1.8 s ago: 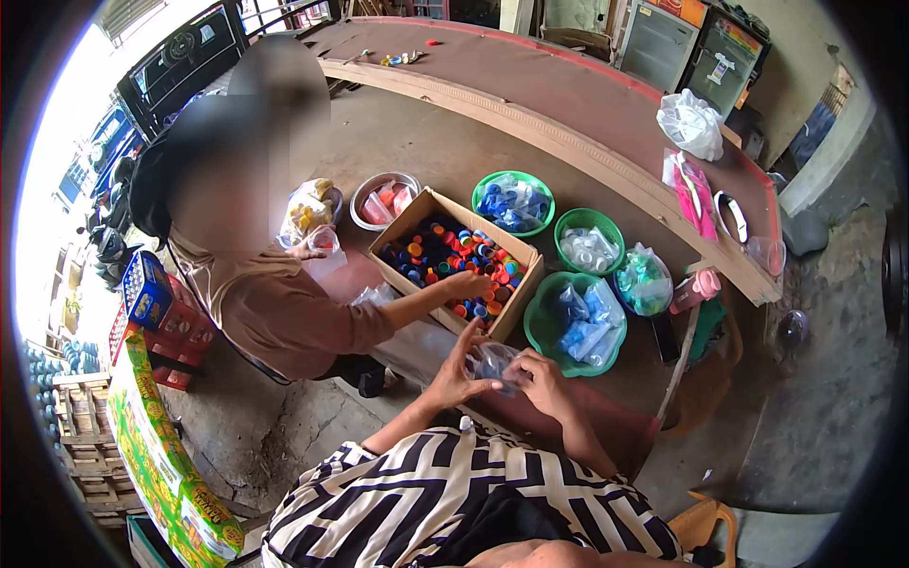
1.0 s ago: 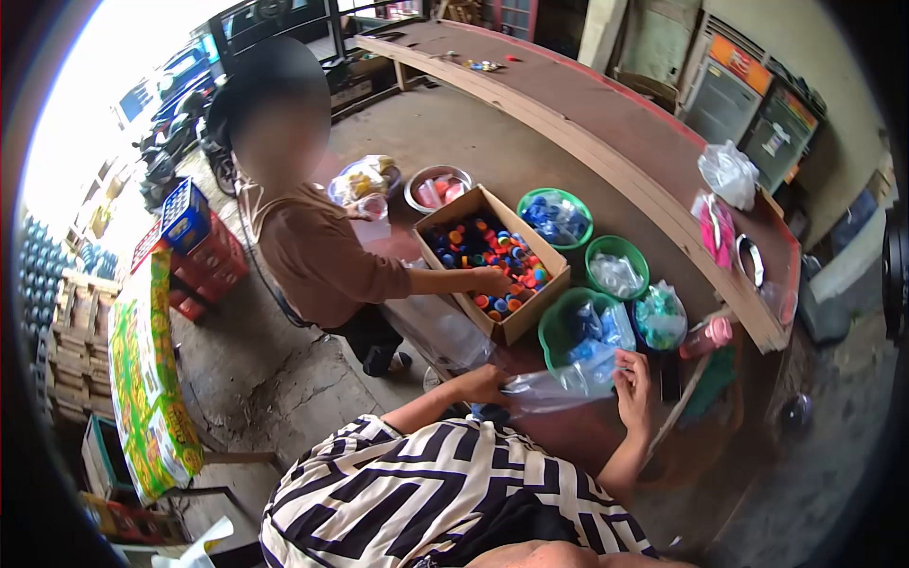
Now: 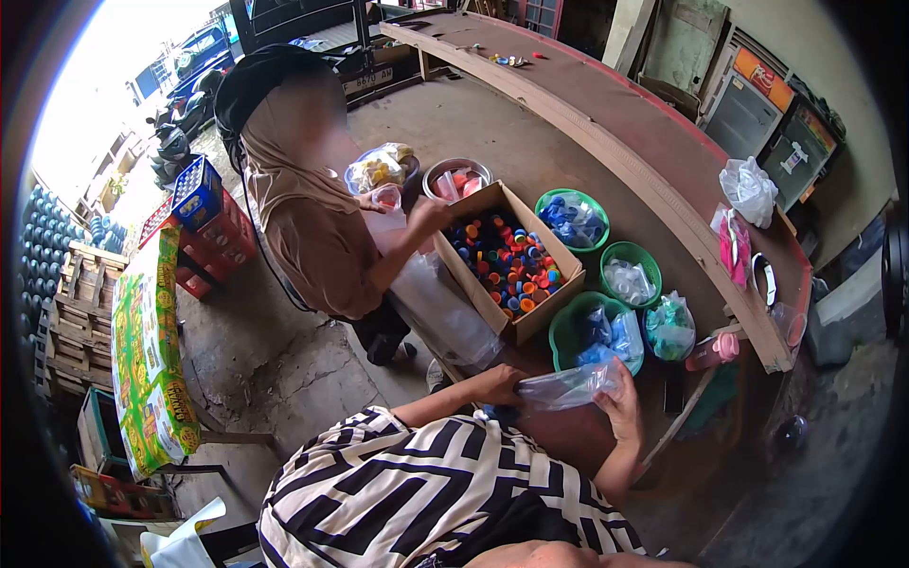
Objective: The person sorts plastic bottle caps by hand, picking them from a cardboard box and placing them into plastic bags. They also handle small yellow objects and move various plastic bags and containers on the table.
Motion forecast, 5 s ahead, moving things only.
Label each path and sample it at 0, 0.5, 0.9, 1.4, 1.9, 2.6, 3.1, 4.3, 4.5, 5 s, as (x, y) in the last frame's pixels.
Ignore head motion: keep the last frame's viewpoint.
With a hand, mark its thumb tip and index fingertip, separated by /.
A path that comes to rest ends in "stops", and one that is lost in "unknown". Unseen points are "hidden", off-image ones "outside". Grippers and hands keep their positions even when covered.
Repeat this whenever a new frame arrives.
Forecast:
clear plastic bag of blue caps: (557, 390) (555, 376) (554, 368) (568, 374) (571, 374) (539, 387) (514, 405) stops
left hand: (523, 403)/(530, 385) (522, 392)/(521, 383) (521, 388)/(517, 378) (532, 407)/(537, 388) (530, 372)/(534, 377) (518, 387)/(522, 377) (496, 406)/(487, 412) (485, 409)/(490, 404) (490, 402)/(488, 400) (497, 399)/(493, 392)
right hand: (596, 393)/(618, 354) (612, 387)/(621, 361) (628, 372)/(632, 361) (609, 358)/(593, 351) (612, 355)/(594, 347) (543, 402)/(538, 386) (520, 424)/(524, 417) (518, 426)/(517, 420) (523, 422)/(523, 420) (520, 427)/(528, 420)

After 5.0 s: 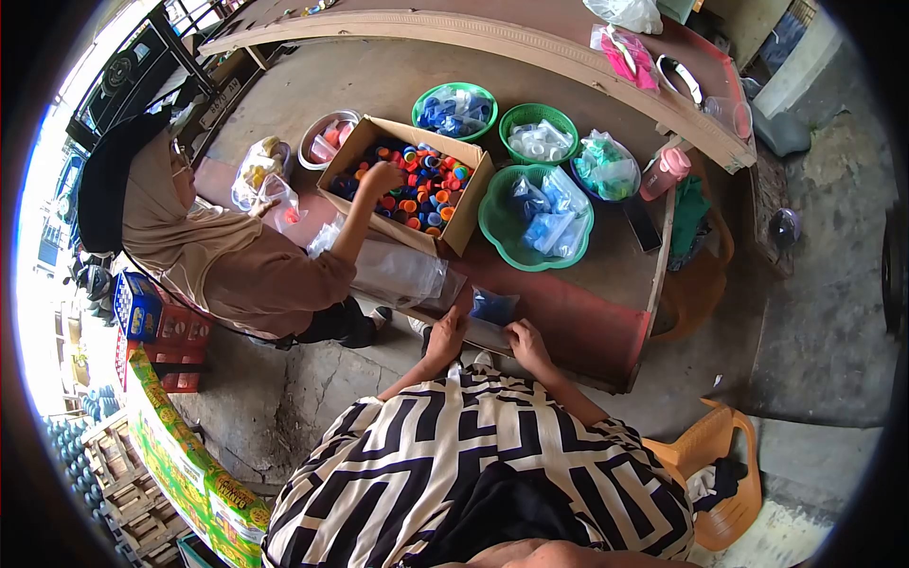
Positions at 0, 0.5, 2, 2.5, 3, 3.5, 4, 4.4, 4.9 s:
clear plastic bag of blue caps: (490, 314) (490, 311) hidden (490, 297) (522, 207) (526, 200) stops
clear plastic bag: hidden hidden hidden hidden (387, 263) (386, 258) (386, 262) (405, 270) (396, 270)
left hand: (468, 318)/(460, 314) (469, 326)/(467, 320) (490, 311)/(493, 280) (482, 303)/(472, 282) (438, 281)/(434, 268) (427, 264)/(425, 251) (420, 274)/(412, 260) (416, 287)/(416, 280) (420, 273)/(421, 270)
right hand: (505, 333)/(509, 323) (506, 329)/(508, 327) (493, 312)/(489, 268) (491, 312)/(493, 280) (509, 217)/(526, 202) (509, 222)/(525, 211) (524, 213)/(539, 200) (535, 246)/(538, 235) (477, 277)/(482, 237)

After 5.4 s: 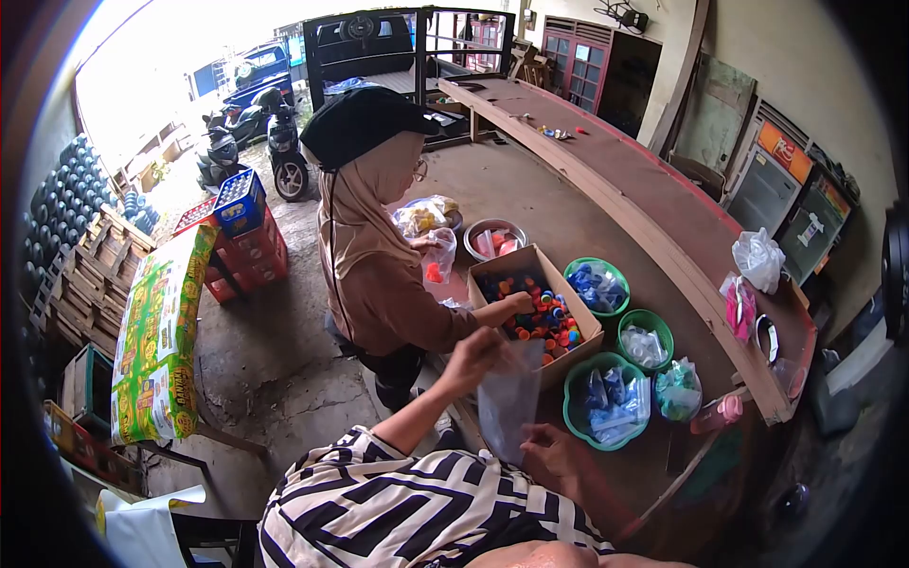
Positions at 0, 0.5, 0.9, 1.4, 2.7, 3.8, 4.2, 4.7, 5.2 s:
clear plastic bag: (508, 398) (515, 382) (571, 398) (561, 436) (555, 444) (549, 439) (533, 433) (519, 406) (511, 365)
left hand: (499, 343)/(500, 343) (491, 316)/(491, 317) (562, 444)/(569, 421) (550, 434)/(553, 425) (553, 431)/(557, 421) (545, 420)/(543, 424) (528, 429)/(532, 409) (506, 388)/(515, 392) (498, 351)/(512, 336)
right hand: (523, 441)/(527, 424) (533, 441)/(531, 438) (583, 425)/(582, 435) (556, 432)/(570, 425) (568, 441)/(571, 436) (558, 444)/(564, 435) (542, 436)/(551, 427) (534, 409)/(543, 401) (540, 337)/(538, 334)

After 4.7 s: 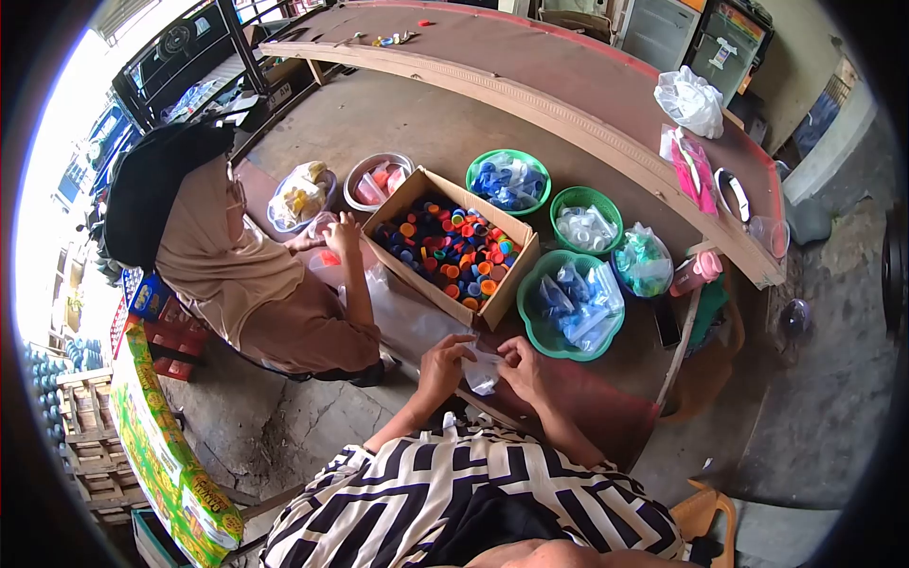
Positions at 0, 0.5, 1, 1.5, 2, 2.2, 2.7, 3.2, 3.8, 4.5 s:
clear plastic bag: (480, 368) (450, 325) (466, 314) (480, 333) (502, 369) (507, 378) (493, 355) (483, 338) (486, 330) (481, 341)
dark blue bottle cap: hidden hidden (499, 272) (514, 305) (533, 348) (514, 361) hidden hidden hidden hidden
left hand: (457, 355)/(468, 356) (429, 320)/(436, 296) (440, 300)/(446, 279) (455, 321)/(464, 294) (486, 371)/(500, 343) (492, 372)/(506, 346) (470, 359)/(487, 334) (460, 336)/(479, 314) (468, 320)/(481, 301) (463, 348)/(477, 319)
right hand: (498, 360)/(503, 347) (470, 267)/(466, 264) (504, 264)/(498, 262) (511, 363)/(515, 360) (532, 349)/(533, 334) (520, 360)/(522, 348) (511, 292)/(507, 287) (480, 255)/(480, 253) (492, 280)/(489, 279) (471, 273)/(467, 272)

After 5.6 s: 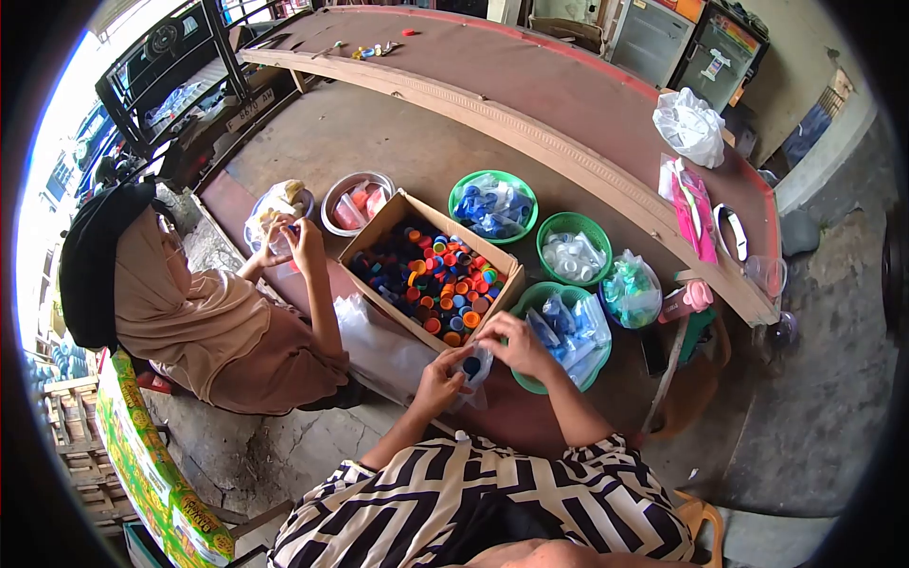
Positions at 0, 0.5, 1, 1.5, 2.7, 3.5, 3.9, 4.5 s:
clear plastic bag: (472, 376) (462, 384) (462, 372) (467, 382) (453, 368) (457, 383) stops
blue bottle cap: hidden hidden hidden hidden hidden hidden (457, 289) (461, 337)
left hand: (459, 372)/(473, 345) (445, 390)/(460, 363) (445, 370)/(462, 347) (453, 377)/(467, 348) (439, 364)/(453, 337) (440, 389)/(455, 361) (442, 380)/(456, 354) (445, 375)/(457, 348)
right hand: (482, 341)/(483, 334) (467, 285)/(471, 282) (458, 282)/(465, 277) (477, 360)/(476, 346) (451, 299)/(452, 288) (460, 283)/(459, 283) (456, 293)/(461, 281) (468, 336)/(473, 326)

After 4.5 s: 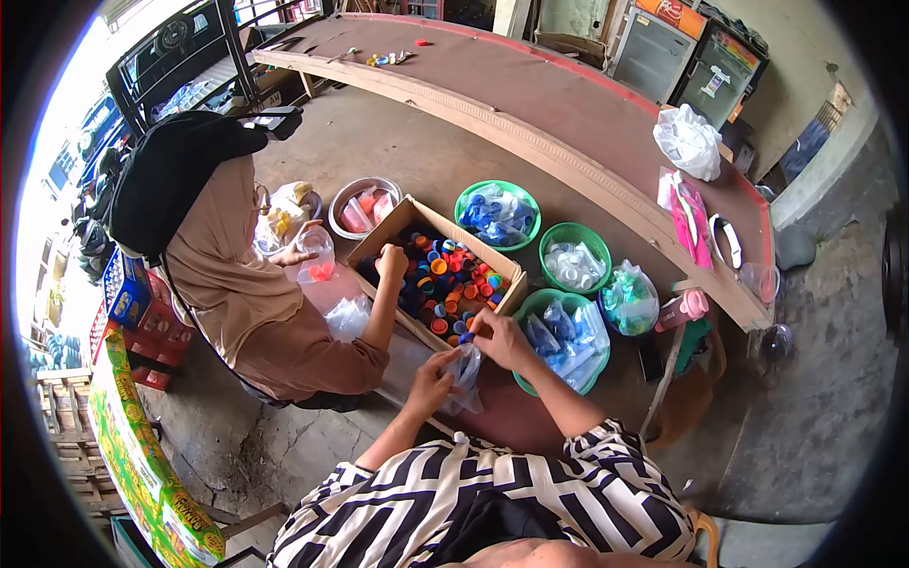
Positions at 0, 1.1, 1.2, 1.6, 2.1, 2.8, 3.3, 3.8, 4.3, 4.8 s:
clear plastic bag: (463, 378) (457, 372) (456, 368) (459, 367) (460, 362) (465, 371) (478, 396) (471, 399) (465, 389) (462, 378)
blue bottle cap: hidden hidden (451, 280) (455, 336) hidden hidden hidden hidden hidden hidden
left hand: (451, 374)/(463, 348) (443, 372)/(456, 348) (440, 367)/(456, 344) (447, 355)/(458, 333) (446, 367)/(459, 339) (450, 369)/(466, 347) (471, 392)/(481, 370) (453, 406)/(465, 379) (448, 394)/(463, 371) (450, 378)/(462, 356)
right hand: (474, 336)/(479, 326) (448, 278)/(448, 275) (447, 282)/(448, 271) (464, 335)/(459, 329) (465, 280)/(464, 276) (466, 285)/(470, 283) (483, 388)/(488, 374) (483, 365)/(487, 363) (459, 291)/(464, 283) (459, 295)/(469, 279)

